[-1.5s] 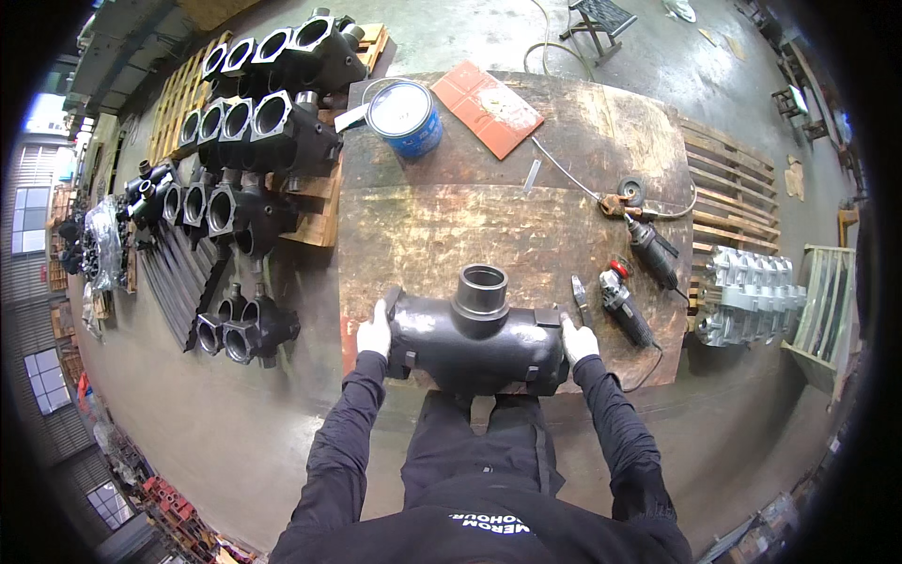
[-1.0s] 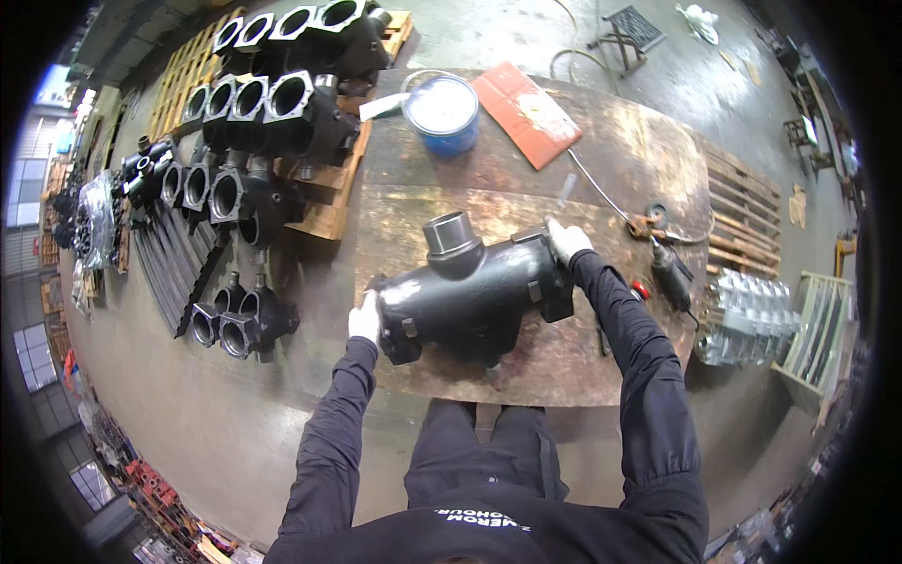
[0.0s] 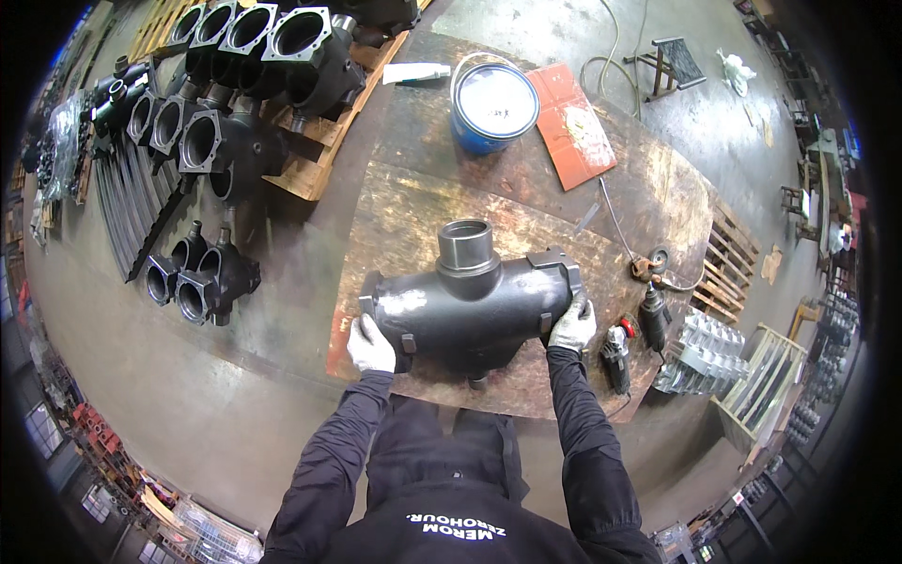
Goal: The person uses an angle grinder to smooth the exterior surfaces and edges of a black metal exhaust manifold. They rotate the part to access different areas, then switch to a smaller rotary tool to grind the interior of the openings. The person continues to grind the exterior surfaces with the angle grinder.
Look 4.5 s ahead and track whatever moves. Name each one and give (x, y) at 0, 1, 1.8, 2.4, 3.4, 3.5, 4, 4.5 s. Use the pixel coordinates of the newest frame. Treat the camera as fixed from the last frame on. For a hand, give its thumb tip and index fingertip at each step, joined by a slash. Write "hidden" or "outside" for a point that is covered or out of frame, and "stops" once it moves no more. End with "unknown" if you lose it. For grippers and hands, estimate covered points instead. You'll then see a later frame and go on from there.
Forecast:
angle grinder with red wire cup brush: (616, 360) (612, 351) (573, 433) (531, 390) (541, 357) (539, 355) (541, 359) (425, 372)
left hand: (363, 316)/(364, 319) (358, 370)/(344, 370) (543, 486)/(545, 448) (503, 434)/(487, 401) (514, 406)/(496, 371) (513, 401)/(496, 368) (504, 400)/(492, 374) (429, 398)/(449, 383)
right hand: (583, 293)/(577, 298) (605, 373)/(632, 360) (555, 456)/(559, 430) (513, 392)/(561, 386) (525, 354)/(563, 353) (524, 351)/(563, 348) (529, 356)/(569, 358) (406, 394)/(451, 361)

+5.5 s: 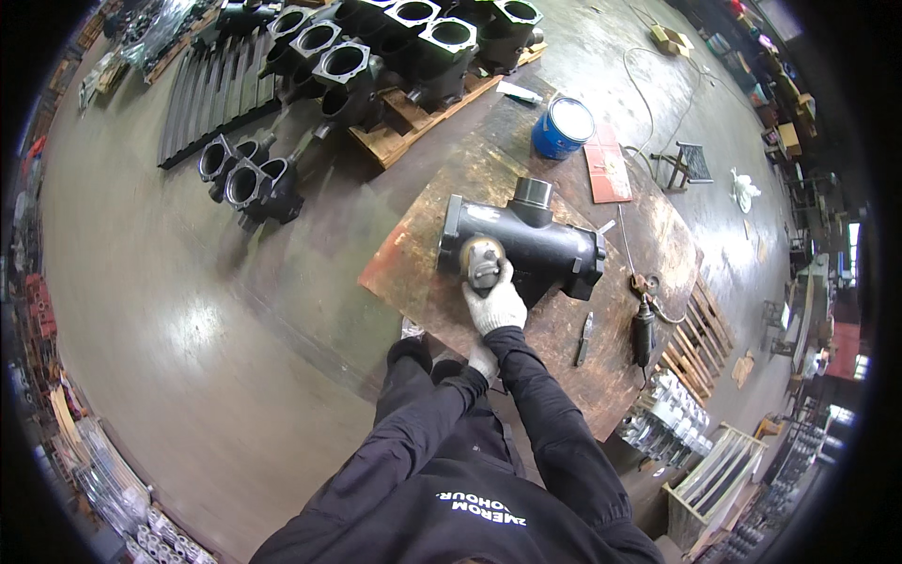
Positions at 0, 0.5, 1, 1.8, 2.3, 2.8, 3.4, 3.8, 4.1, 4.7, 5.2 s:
black metal manifold casting: (523, 247) (523, 247) (523, 247) (523, 247) (523, 247) (506, 251) (488, 250) (497, 246) (520, 227) (527, 263) (567, 225)
angle grinder with red wire cup brush: (483, 276) (482, 272) (487, 289) (504, 304) (597, 402) (574, 447) (561, 449) (558, 452) (554, 451) (551, 449) (569, 423)
left hand: (479, 330)/(501, 323) (485, 327)/(504, 318) (494, 336)/(501, 322) (505, 359)/(506, 345) (442, 334)/(430, 321) (408, 256)/(398, 259) (479, 329)/(454, 318) (486, 322)/(473, 317) (496, 302)/(491, 305) (470, 327)/(463, 322) (546, 223)/(536, 226)
right hand: (466, 285)/(505, 259) (466, 288)/(501, 260) (468, 299)/(504, 273) (483, 313)/(527, 289) (581, 396)/(624, 401) (565, 440)/(598, 444) (551, 446)/(579, 447) (545, 449)/(575, 451) (540, 447)/(571, 450) (542, 441)/(570, 451) (561, 414)/(588, 426)

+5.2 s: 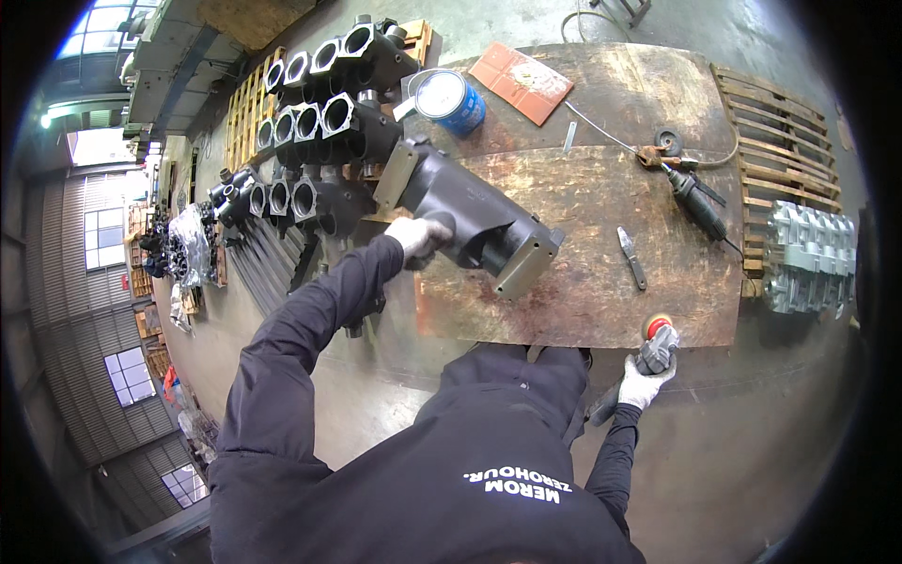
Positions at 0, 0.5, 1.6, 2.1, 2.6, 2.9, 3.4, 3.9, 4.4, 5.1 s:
black metal manifold casting: (465, 214) (469, 206) (488, 203) (477, 205) (482, 198) (484, 194) (464, 205) stops
angle grinder with red wire cup brush: (648, 361) (642, 371) (639, 386) (642, 325) (641, 324) (636, 322) (583, 270) (574, 224) (579, 210) (571, 176)
left hand: (446, 231)/(439, 241) (429, 188)/(429, 196) (428, 168)/(404, 153) (417, 227)/(390, 237) (424, 226)/(396, 241) (419, 219)/(389, 229) (582, 364)/(581, 318) (599, 291)/(599, 276) (610, 275)/(607, 256) (607, 249)/(603, 239)
right hand: (633, 356)/(674, 353) (627, 368)/(667, 367) (619, 387)/(665, 373) (621, 332)/(664, 303) (617, 331)/(662, 298) (612, 335)/(658, 294) (556, 281)/(604, 245) (540, 226)/(590, 202) (545, 210)/(590, 186) (535, 185)/(582, 155)

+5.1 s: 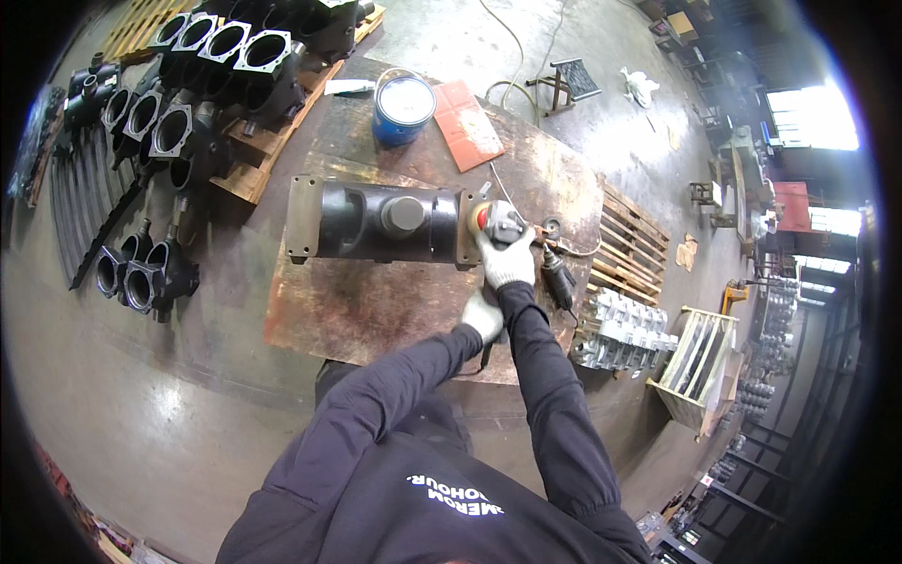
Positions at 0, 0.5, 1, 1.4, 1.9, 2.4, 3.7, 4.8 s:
angle grinder with red wire cup brush: (502, 237) (501, 217) (501, 214) (495, 261) (484, 249) (490, 266) (504, 239) (496, 219)
left hand: (506, 303)/(499, 293) (506, 277)/(507, 266) (505, 279)/(507, 264) (510, 316)/(508, 309) (486, 302)/(494, 294) (502, 332)/(497, 320) (514, 308)/(507, 295) (510, 284)/(504, 275)
right hand: (481, 236)/(524, 226) (481, 217)/(523, 208) (480, 214)/(520, 201) (476, 260)/(515, 244) (461, 249)/(502, 235) (467, 267)/(508, 258) (484, 240)/(528, 231) (478, 222)/(520, 215)

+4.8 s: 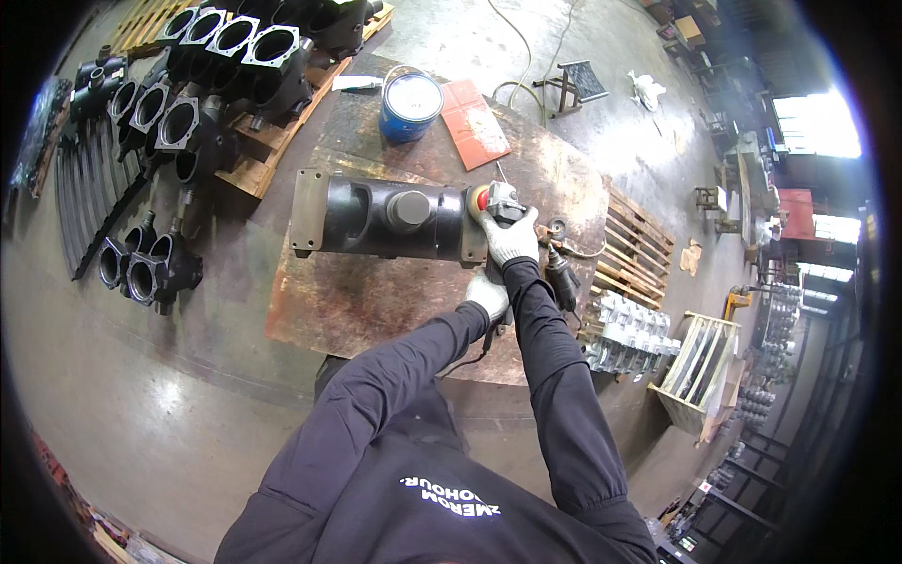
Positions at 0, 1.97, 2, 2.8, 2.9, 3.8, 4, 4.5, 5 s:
angle grinder with red wire cup brush: (502, 217) (505, 272) (504, 274) (496, 278) (494, 282) (503, 287) (498, 268) (498, 250) (500, 256)
left hand: (514, 283)/(509, 274) (501, 333)/(499, 321) (499, 332)/(501, 321) (494, 339)/(497, 326) (497, 342)/(495, 330) (505, 347)/(506, 333) (503, 334)/(494, 319) (505, 320)/(498, 305) (503, 316)/(501, 306)
right hand: (483, 219)/(526, 213) (487, 271)/(529, 265) (485, 273)/(526, 266) (476, 279)/(517, 271) (476, 284)/(517, 274) (485, 286)/(525, 278) (479, 269)/(520, 263) (478, 255)/(523, 246) (479, 251)/(522, 244)

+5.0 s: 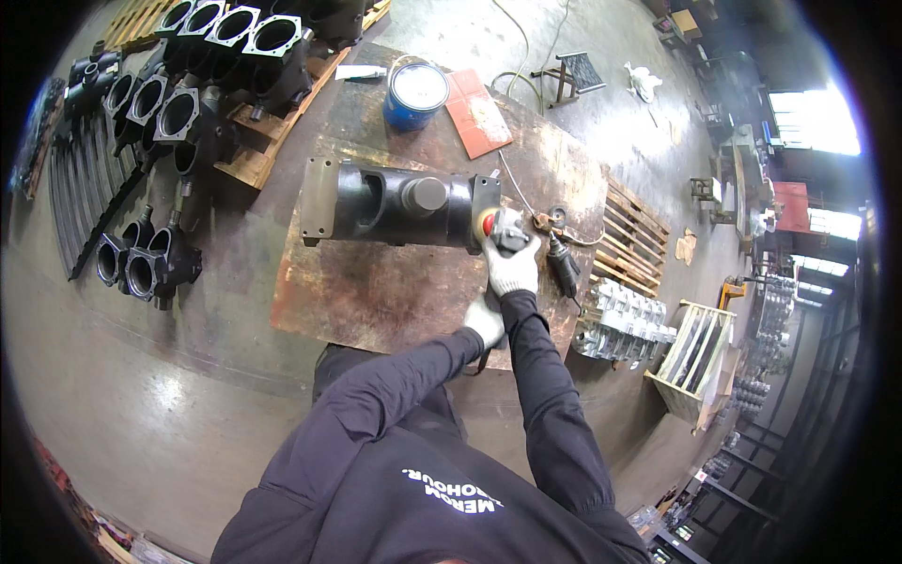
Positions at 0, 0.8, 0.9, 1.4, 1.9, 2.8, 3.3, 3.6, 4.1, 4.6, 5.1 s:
angle grinder with red wire cup brush: (506, 243) (502, 207) (499, 229) (499, 249) (492, 250) (494, 262) (505, 245) (509, 260) (512, 228) (511, 226) (505, 281)
left hand: (510, 301)/(506, 292) (510, 275)/(503, 265) (509, 295)/(504, 286) (510, 312)/(505, 302) (510, 311)/(503, 296) (509, 318)/(503, 307) (514, 314)/(508, 303) (515, 313)/(510, 300) (517, 290)/(507, 278) (517, 292)/(507, 278) (504, 335)/(497, 323)
right hand: (487, 237)/(528, 231) (482, 206)/(524, 199) (481, 227)/(521, 220) (481, 247)/(519, 236) (473, 249)/(513, 237) (477, 259)/(517, 248) (488, 249)/(528, 242) (491, 256)/(529, 248) (495, 228)/(536, 224) (493, 223)/(535, 218) (490, 274)/(527, 270)

